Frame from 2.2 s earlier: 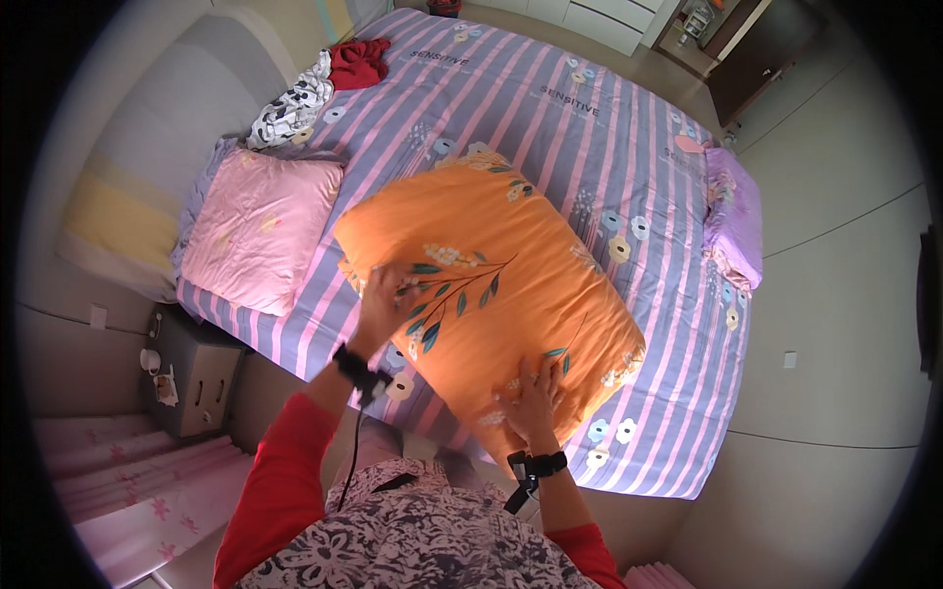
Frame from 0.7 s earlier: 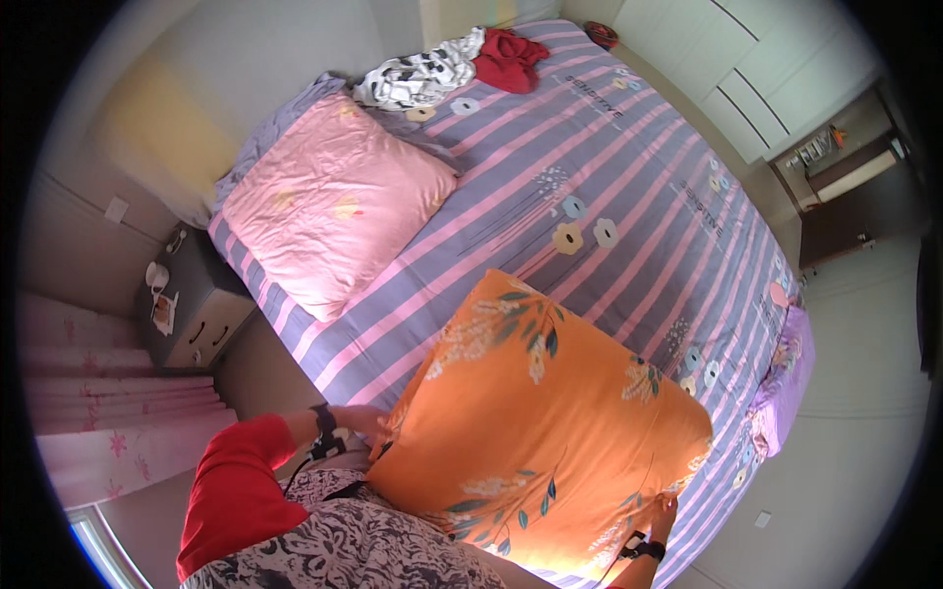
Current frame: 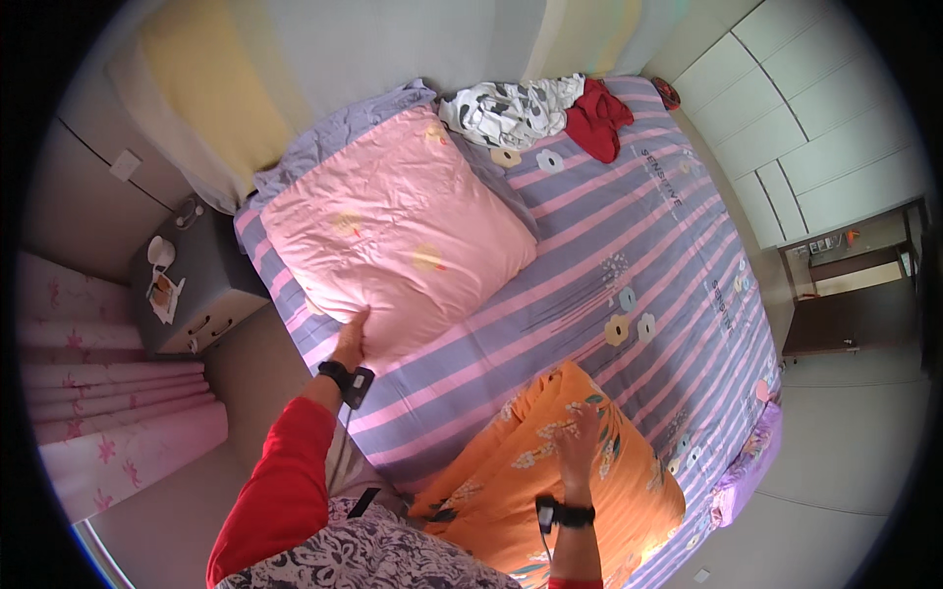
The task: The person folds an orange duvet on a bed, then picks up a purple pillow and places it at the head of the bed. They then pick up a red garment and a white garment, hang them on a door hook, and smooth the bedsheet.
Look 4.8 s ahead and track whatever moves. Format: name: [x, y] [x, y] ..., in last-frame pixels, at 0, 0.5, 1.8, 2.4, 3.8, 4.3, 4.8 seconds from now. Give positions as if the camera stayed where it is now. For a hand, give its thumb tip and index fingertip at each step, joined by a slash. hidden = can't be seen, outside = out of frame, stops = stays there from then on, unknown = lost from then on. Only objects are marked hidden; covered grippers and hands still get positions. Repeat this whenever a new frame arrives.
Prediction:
orange floral duvet: [553, 479] [553, 479] [589, 495] [589, 507] [484, 218] [476, 239] [488, 256]
pink pillow with gray ruffle: [398, 233] [399, 309] [515, 341] stops
left hand: [368, 309]/[378, 314] [300, 371]/[318, 363] [468, 424]/[449, 405] [479, 451]/[475, 424] [379, 302]/[361, 250] [384, 346]/[387, 306] [363, 398]/[373, 376]
right hand: [557, 429]/[590, 403] [502, 345]/[490, 340] [618, 553]/[625, 556] [619, 539]/[611, 533] [512, 259]/[545, 212] [543, 286]/[575, 268] [465, 505]/[479, 484]

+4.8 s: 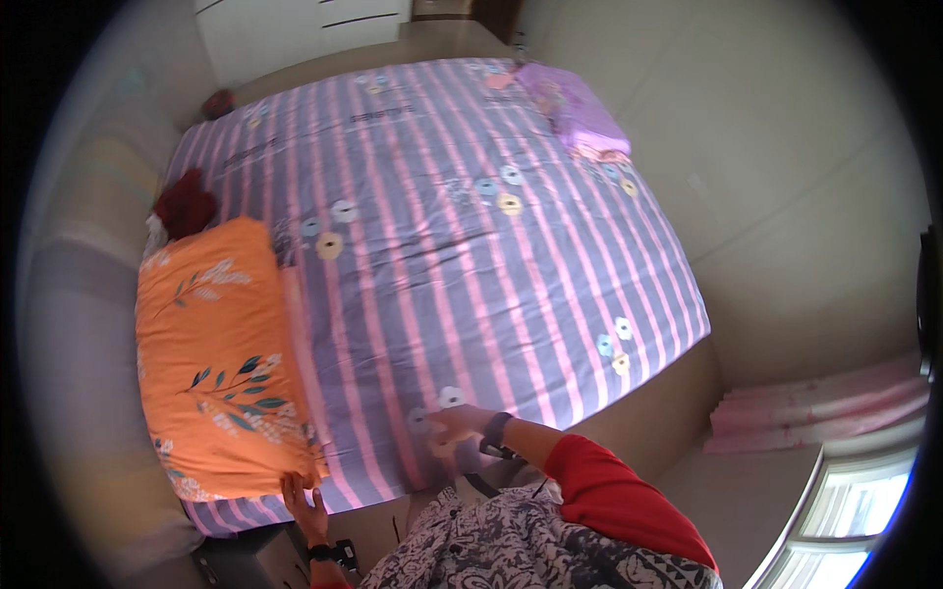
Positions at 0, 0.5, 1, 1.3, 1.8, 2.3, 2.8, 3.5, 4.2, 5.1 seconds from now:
purple pillow: [575, 110] [575, 110] [575, 110] [575, 110] [575, 110] [575, 110] [575, 110] [573, 112] [606, 75] [559, 123]
left hand: [315, 490]/[299, 476] [470, 425]/[469, 428] [551, 345]/[545, 346] [614, 309]/[611, 311] [651, 333]/[644, 335] [650, 312]/[648, 314] [634, 200]/[626, 211] [599, 159]/[599, 172] [643, 123]/[635, 127] [589, 144]/[586, 164]
right hand: [434, 441]/[427, 418] [669, 410]/[669, 401] [723, 381]/[721, 382] [742, 388]/[737, 391] [761, 288]/[756, 289] [714, 206]/[706, 203] [693, 157]/[687, 159] [605, 91]/[597, 89] [571, 59]/[562, 62] [551, 88]/[537, 89]

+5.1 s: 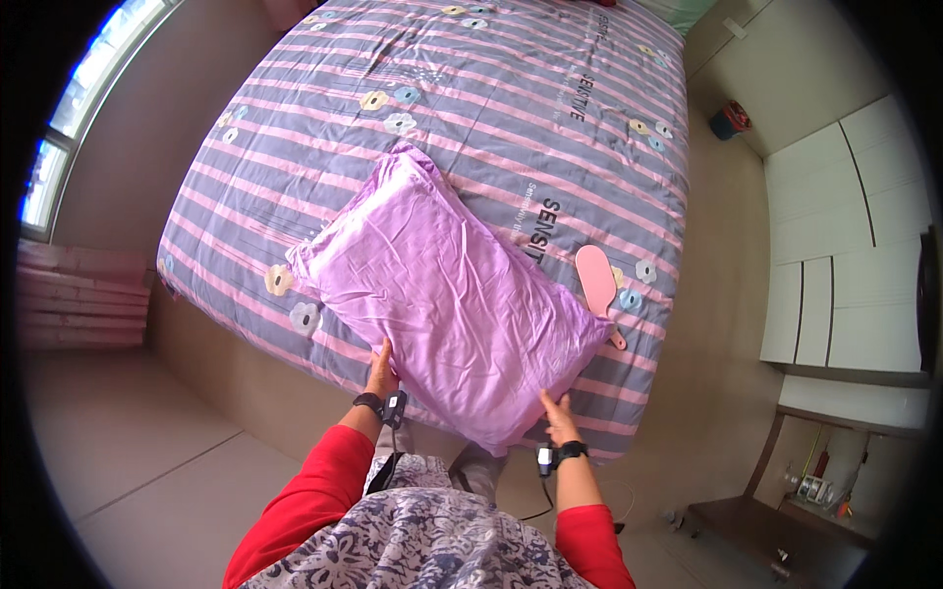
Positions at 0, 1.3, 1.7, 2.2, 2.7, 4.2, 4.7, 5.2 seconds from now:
purple pillow: [449, 302] [570, 457] [647, 460] [596, 494] [630, 553] [747, 507] [744, 499] [746, 452]
pink bed brush: [598, 287] [589, 296] [694, 326] [667, 163] [550, 441] [634, 452] [596, 378] [597, 198]
left hand: [392, 340]/[385, 339] [430, 522]/[412, 488] [502, 526]/[504, 508] [547, 567]/[538, 556] outside [739, 525]/[730, 519] [762, 517]/[748, 518] [729, 533]/[702, 534]
right hand: [543, 387]/[564, 387] [603, 340]/[603, 327] [703, 357]/[701, 359] [682, 190]/[681, 184] [584, 414]/[569, 418] [659, 419]/[644, 424] [643, 351]/[630, 353] [647, 211]/[634, 211]

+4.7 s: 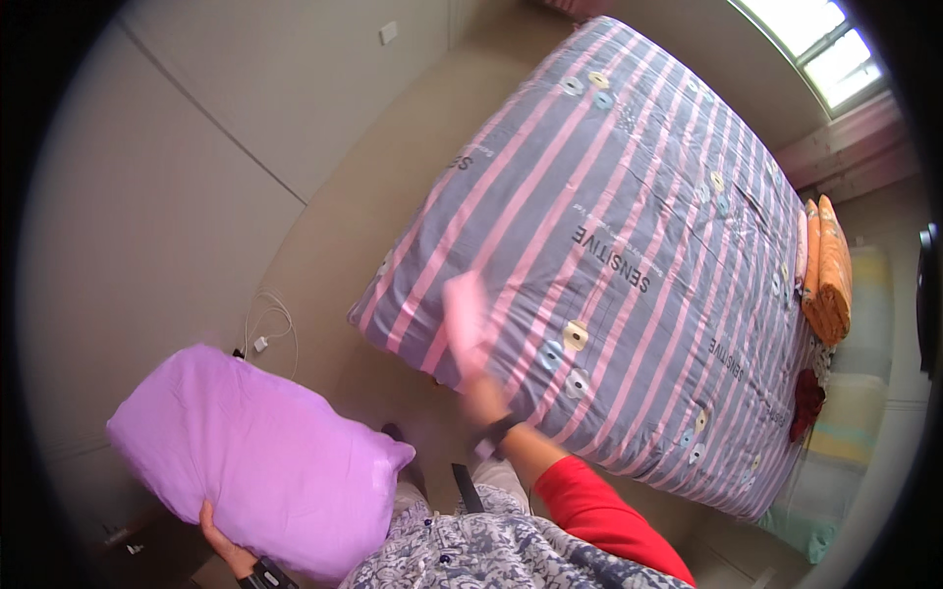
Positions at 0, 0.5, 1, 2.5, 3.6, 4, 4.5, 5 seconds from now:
purple pillow: [258, 459] [419, 298] [599, 299] [648, 397] stops
pink bed brush: [466, 324] [649, 337] [686, 414] [734, 476] [757, 419] stops
left hand: [204, 511]/[210, 493] [228, 369]/[246, 337] [499, 320]/[505, 288] [619, 452]/[625, 430] [709, 495]/[705, 489] [743, 527]/[749, 511] [763, 510]/[766, 501] [766, 514]/[764, 510]
right hand: [487, 382]/[486, 369] [648, 387]/[645, 376] [675, 448]/[671, 443] [733, 495]/[725, 494] [752, 508]/[754, 511] [753, 505]/[753, 503] [776, 491]/[775, 485] [773, 494]/[768, 493]

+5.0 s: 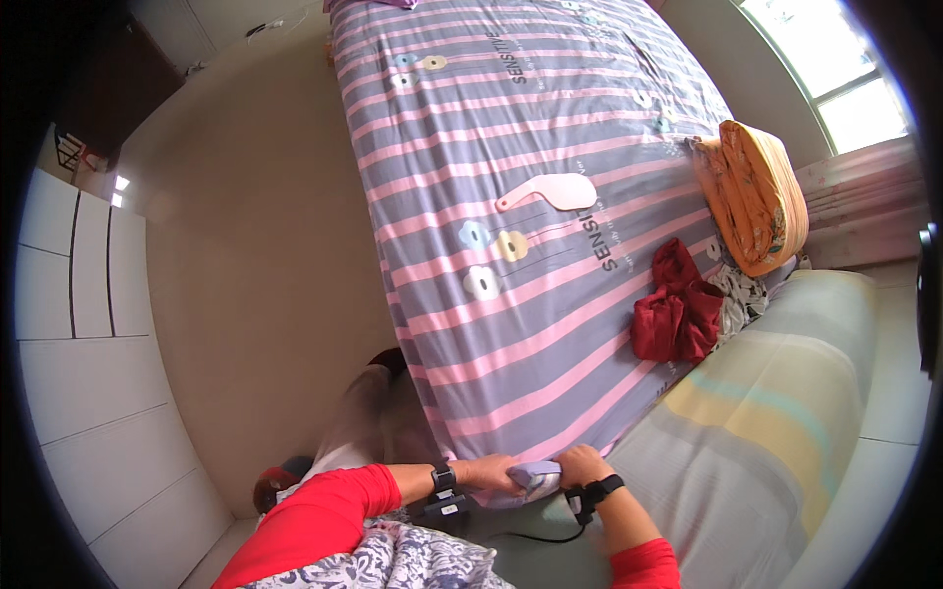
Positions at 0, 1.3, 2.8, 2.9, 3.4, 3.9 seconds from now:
pink bed brush: [553, 193] [553, 193] [553, 193] [553, 193] [562, 195] [423, 132]
left hand: [518, 494]/[520, 485] [498, 497]/[517, 494] [398, 366]/[392, 355] [378, 387]/[373, 377] [362, 339]/[365, 324] [358, 310]/[363, 297]
right hand: [562, 476]/[553, 467] [576, 433]/[586, 429] [489, 358]/[516, 344] [459, 341]/[472, 328] [518, 210]/[550, 212] [430, 188]/[432, 191]

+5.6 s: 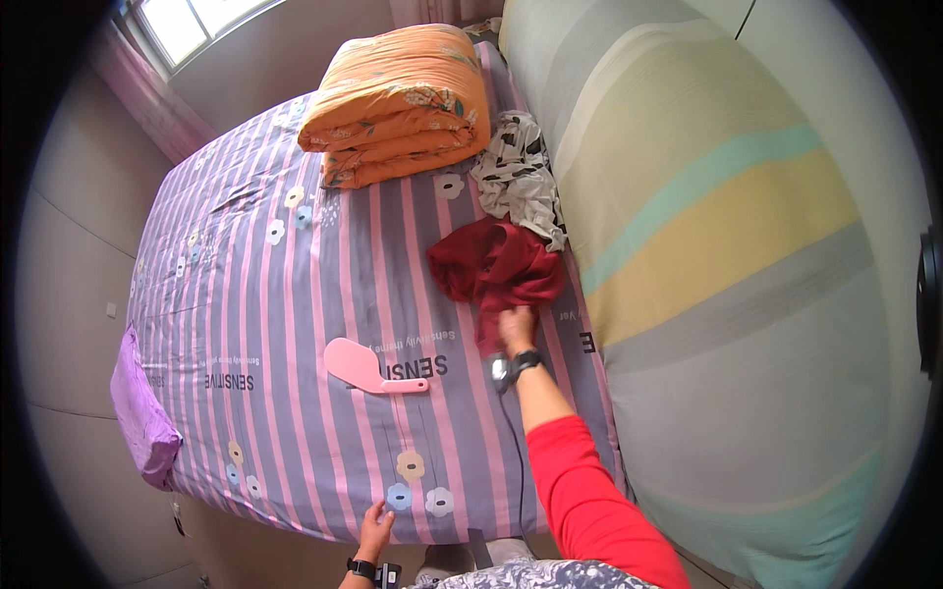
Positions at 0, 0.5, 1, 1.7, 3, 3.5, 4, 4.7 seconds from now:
red garment: [498, 272] [383, 415] [310, 461] outside hidden hidden hidden hidden
white cow-print garment: [519, 177] [519, 177] [500, 204] [160, 523] [175, 479] stops
left hand: [394, 512]/[382, 497] [350, 481]/[364, 467] [245, 514]/[258, 493] unknown
right hand: [492, 309]/[504, 304] [513, 289]/[529, 272] [498, 275]/[502, 274] [102, 471]/[84, 440] outside unknown

